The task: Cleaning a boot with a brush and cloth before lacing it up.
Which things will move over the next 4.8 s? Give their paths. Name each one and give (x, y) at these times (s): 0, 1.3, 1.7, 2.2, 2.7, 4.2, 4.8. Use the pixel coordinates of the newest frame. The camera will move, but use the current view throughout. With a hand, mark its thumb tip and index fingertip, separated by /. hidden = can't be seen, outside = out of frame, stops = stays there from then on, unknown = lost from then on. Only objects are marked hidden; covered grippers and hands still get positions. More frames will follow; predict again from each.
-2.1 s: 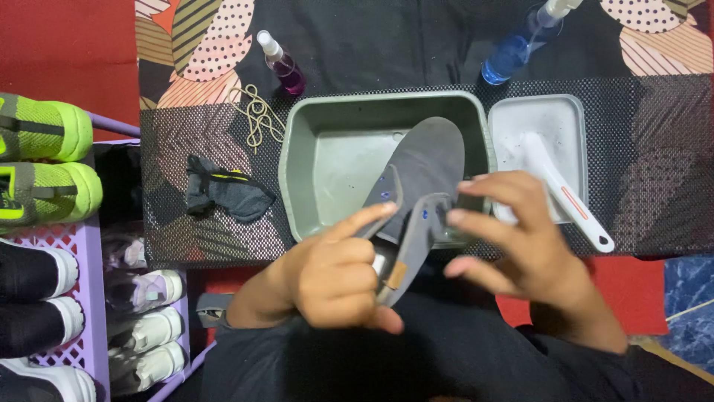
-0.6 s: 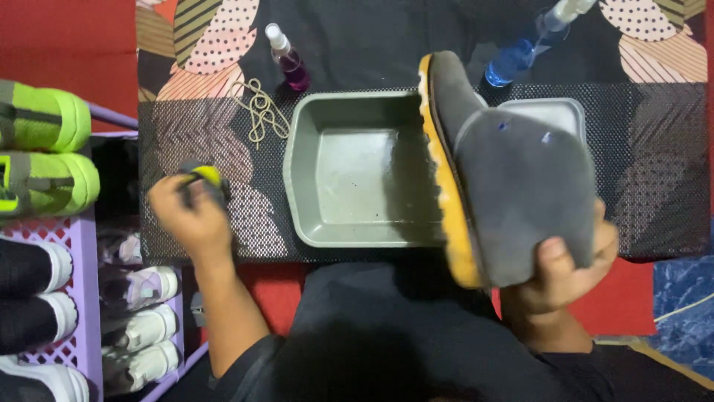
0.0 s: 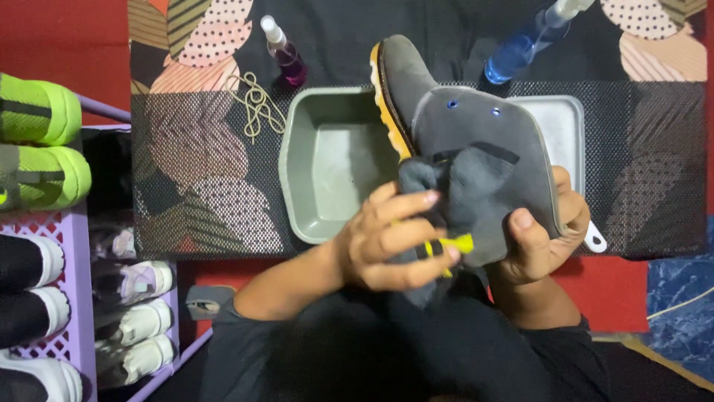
grey boot with yellow sole: (469, 151) (508, 185) (520, 185) (492, 188) (433, 182) (478, 177) (507, 152)
grey and yellow cloth: (452, 212) (285, 144) (191, 215) (232, 173) (310, 175) (396, 131) (360, 111)
left hand: (446, 256)/(452, 259) (218, 95)/(234, 94) (204, 214)/(101, 176) (145, 183)/(131, 152) (325, 194)/(324, 169) (408, 140)/(411, 67) (349, 93)/(378, 81)
right hand: (521, 214)/(542, 232) (603, 237)/(610, 227) (615, 243)/(623, 233) (580, 232)/(586, 227) (494, 298)/(518, 286) (517, 256)/(538, 261) (526, 239)/(557, 163)

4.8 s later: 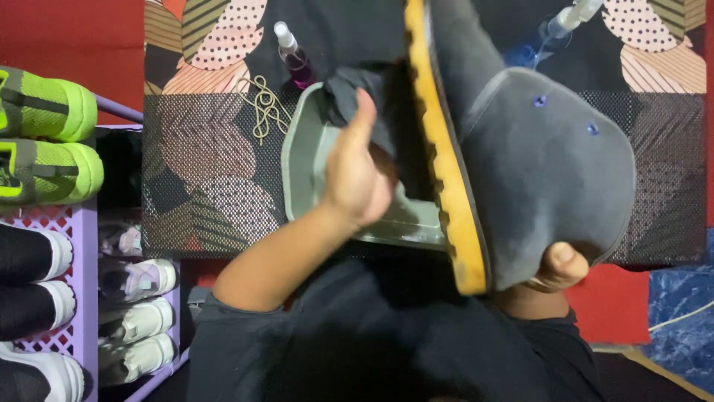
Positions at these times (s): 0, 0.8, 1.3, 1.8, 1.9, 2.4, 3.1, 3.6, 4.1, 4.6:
grey boot with yellow sole: (513, 156) (535, 129) (488, 164) (496, 166) (479, 162) (495, 172) (522, 134) (556, 135) (470, 194) (489, 286)
grey and yellow cloth: (374, 112) (410, 211) (390, 161) (372, 154) (318, 131) (394, 151) (364, 127) (403, 184) (357, 131) (355, 126)
left hand: (362, 95)/(389, 86) (397, 233)/(414, 151) (380, 187)/(398, 162) (381, 183)/(373, 226) (321, 159)/(292, 152) (414, 223)/(414, 208) (324, 131)/(371, 105) (394, 194)/(413, 165) (371, 130)/(405, 128) (309, 115)/(352, 107)
right hand: (530, 241)/(562, 169) (528, 198)/(567, 162) (513, 258)/(519, 247) (564, 204)/(511, 151) (585, 199)/(520, 145) (598, 234)/(545, 185) (626, 207)/(590, 175) (609, 240)/(579, 224) (621, 333)/(591, 321) (649, 366)/(614, 355)

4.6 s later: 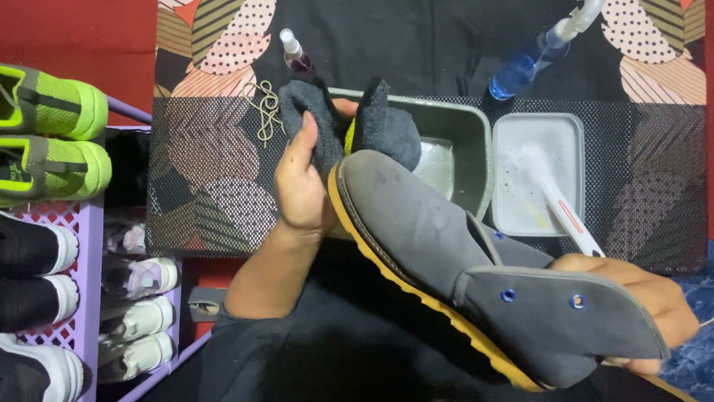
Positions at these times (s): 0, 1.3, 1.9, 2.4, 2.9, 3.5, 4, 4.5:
grey boot with yellow sole: (485, 285) (426, 153) (430, 154) (428, 157) (428, 157) (428, 157) (423, 156) (414, 158)
grey and yellow cloth: (351, 125) (218, 172) (204, 174) stops
beige shoelace: (266, 111) (266, 111) (266, 111) (266, 111) (266, 111) (266, 111) (271, 109) (249, 109)
green plastic basin: (407, 165) (407, 165) (407, 165) (407, 165) (386, 170) stops
left hand: (307, 115)/(350, 107) (216, 162)/(186, 162) (393, 214)/(416, 203) (296, 176)/(268, 130) (292, 193)/(287, 157) (275, 152)/(268, 136) (262, 139)/(259, 142) (241, 136)/(239, 130)
right hand: (643, 365)/(610, 354) (396, 255)/(430, 260) (428, 288)/(429, 235) (451, 235)/(489, 174) (477, 195)/(499, 167) (414, 288)/(449, 229) (401, 262)/(456, 245) (433, 216)/(448, 181)

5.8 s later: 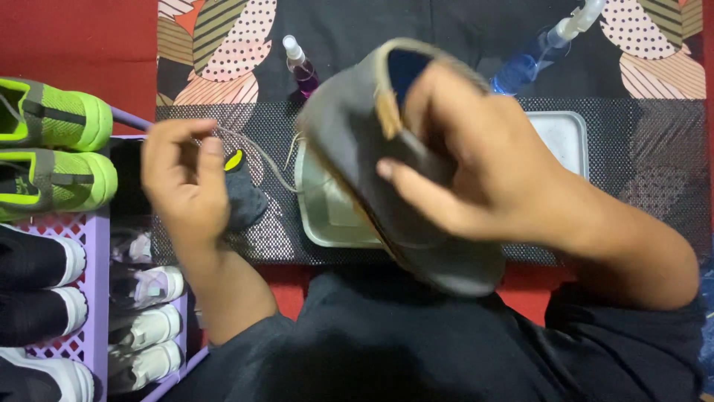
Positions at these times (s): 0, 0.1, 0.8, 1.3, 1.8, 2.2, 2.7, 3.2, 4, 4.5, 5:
grey boot with yellow sole: (390, 179) (423, 197) (402, 149) (408, 162) (405, 153) (405, 153) (405, 153) (407, 146) stops
beige shoelace: (279, 173) (302, 166) (312, 164) (319, 169) (307, 161) (350, 203) (408, 265) (449, 225) (457, 169) stops
left hand: (209, 138)/(212, 129) (242, 149)/(244, 141) (289, 167)/(295, 151) (309, 172)/(302, 134) (283, 205)/(288, 205) (357, 278)/(375, 271) (384, 263)/(391, 260) (434, 210)/(426, 189) (437, 169)/(431, 166) (431, 168)/(429, 166) (420, 160)/(427, 165)
right hand: (386, 168)/(423, 137) (386, 135)/(412, 73) (402, 85)/(374, 48) (362, 105)/(357, 74) (458, 206)/(467, 197) (396, 298)/(375, 275) (452, 300)/(438, 256) (461, 218)/(456, 211) (468, 162)/(463, 158) (459, 157)/(458, 154) (449, 164)/(450, 157)

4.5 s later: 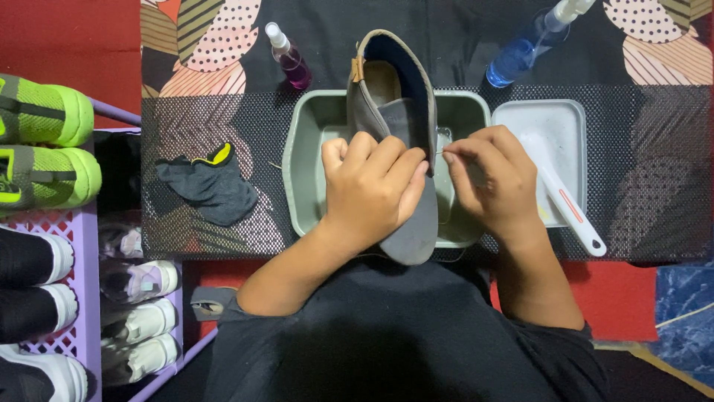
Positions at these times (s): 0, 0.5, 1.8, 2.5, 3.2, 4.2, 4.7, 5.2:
grey boot with yellow sole: (399, 140) (398, 141) (392, 139) (391, 141) (390, 140) (388, 140) (394, 144) (400, 154)
beige shoelace: (442, 162) (441, 163) (373, 166) (378, 163) (376, 165) (368, 163) (343, 164) (380, 160)
left hand: (419, 162)/(417, 159) (408, 153)/(415, 158) (368, 180)/(351, 160) (370, 180)/(360, 161) (366, 179)/(361, 162) (350, 160)/(355, 160) (66, 190)/(70, 173) (341, 185)/(344, 184)
right hand: (450, 148)/(449, 146) (439, 157)/(441, 149) (381, 161)/(375, 169) (385, 154)/(388, 168) (388, 156)/(383, 170) (381, 166)/(384, 166) (420, 211)/(441, 179) (456, 209)/(464, 177)

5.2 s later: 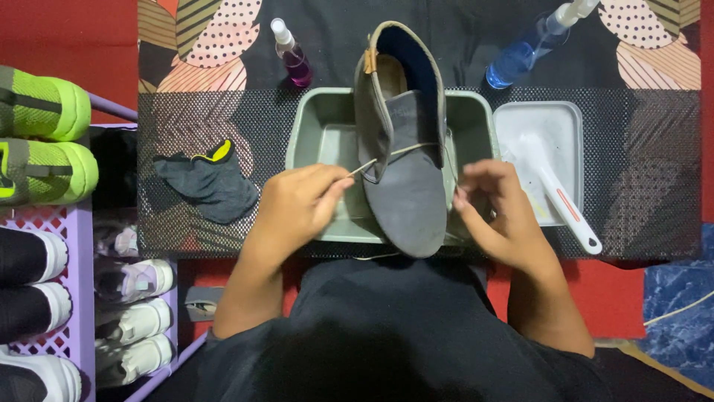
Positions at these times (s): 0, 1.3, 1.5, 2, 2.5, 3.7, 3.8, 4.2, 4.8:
beige shoelace: (385, 156) (407, 158) stops
left hand: (346, 181)/(349, 180) (289, 193)/(283, 201) (262, 203)/(254, 212) (183, 207)/(187, 211) (39, 254)/(70, 262) (222, 205)/(230, 216) (189, 213)/(198, 226) (60, 259)/(79, 254) (105, 276)/(110, 277)
right hand: (459, 206)/(467, 174) (526, 236)/(516, 225) (559, 231)/(550, 216) (627, 233)/(617, 237) (710, 250)/(697, 244) (687, 246)/(692, 231) (681, 237)/(694, 225) (692, 246)/(687, 232) (676, 271)/(685, 275)

